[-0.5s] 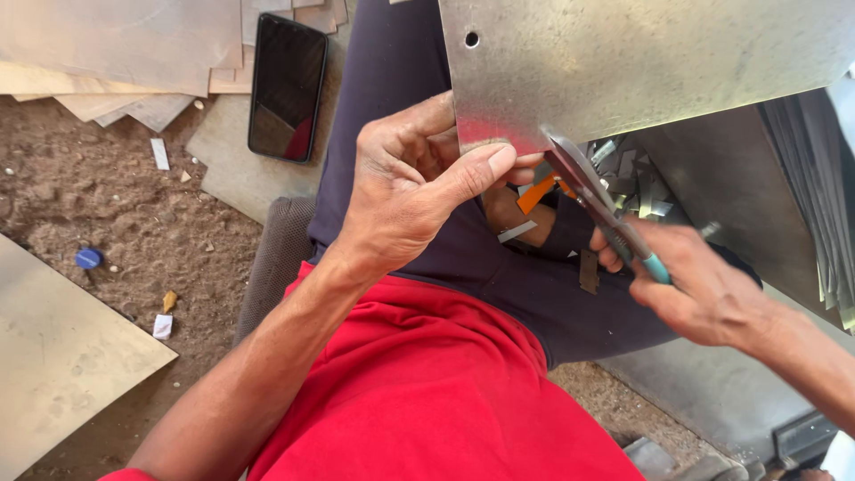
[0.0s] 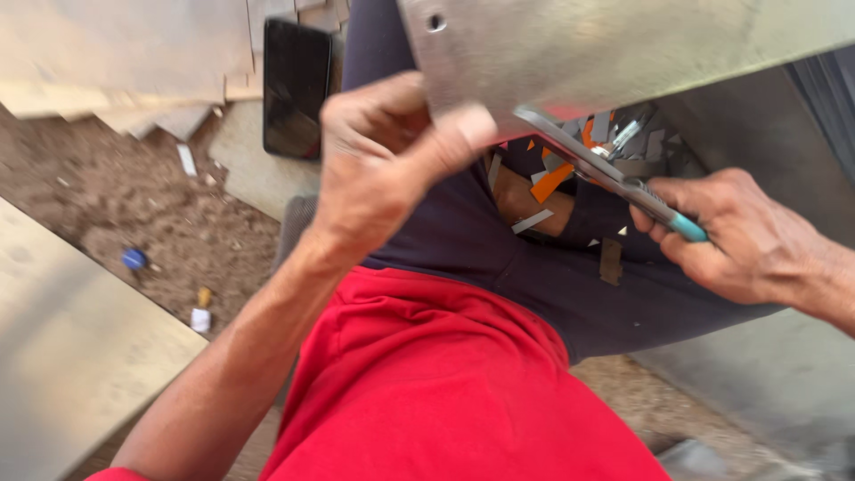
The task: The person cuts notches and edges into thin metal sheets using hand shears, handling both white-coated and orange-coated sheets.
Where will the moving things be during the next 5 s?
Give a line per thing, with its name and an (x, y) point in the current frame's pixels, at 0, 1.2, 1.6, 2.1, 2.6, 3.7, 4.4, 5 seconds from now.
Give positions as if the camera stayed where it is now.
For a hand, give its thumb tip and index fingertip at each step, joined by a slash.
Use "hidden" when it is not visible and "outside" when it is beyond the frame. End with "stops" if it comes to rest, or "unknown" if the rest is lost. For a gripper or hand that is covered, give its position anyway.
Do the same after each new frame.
metal sheet with orange-coated section: (615, 56) (721, 130) (700, 131) (659, 69) (609, 76) outside outside outside
hand shears with teal handles: (608, 176) (640, 302) (682, 300) (603, 291) (610, 287) (550, 305) (559, 368) (559, 368)
left hand: (468, 122)/(475, 107) (723, 255)/(710, 245) (719, 261)/(707, 253) (623, 240)/(610, 217) (581, 207)/(581, 165) outside/(419, 6) (634, 58)/outside outside
right hand: (663, 239)/(650, 222) (584, 343)/(586, 298) (622, 330)/(601, 301) (583, 355)/(576, 321) (612, 362)/(586, 306) (558, 341)/(545, 322) (745, 296)/(733, 283) outside

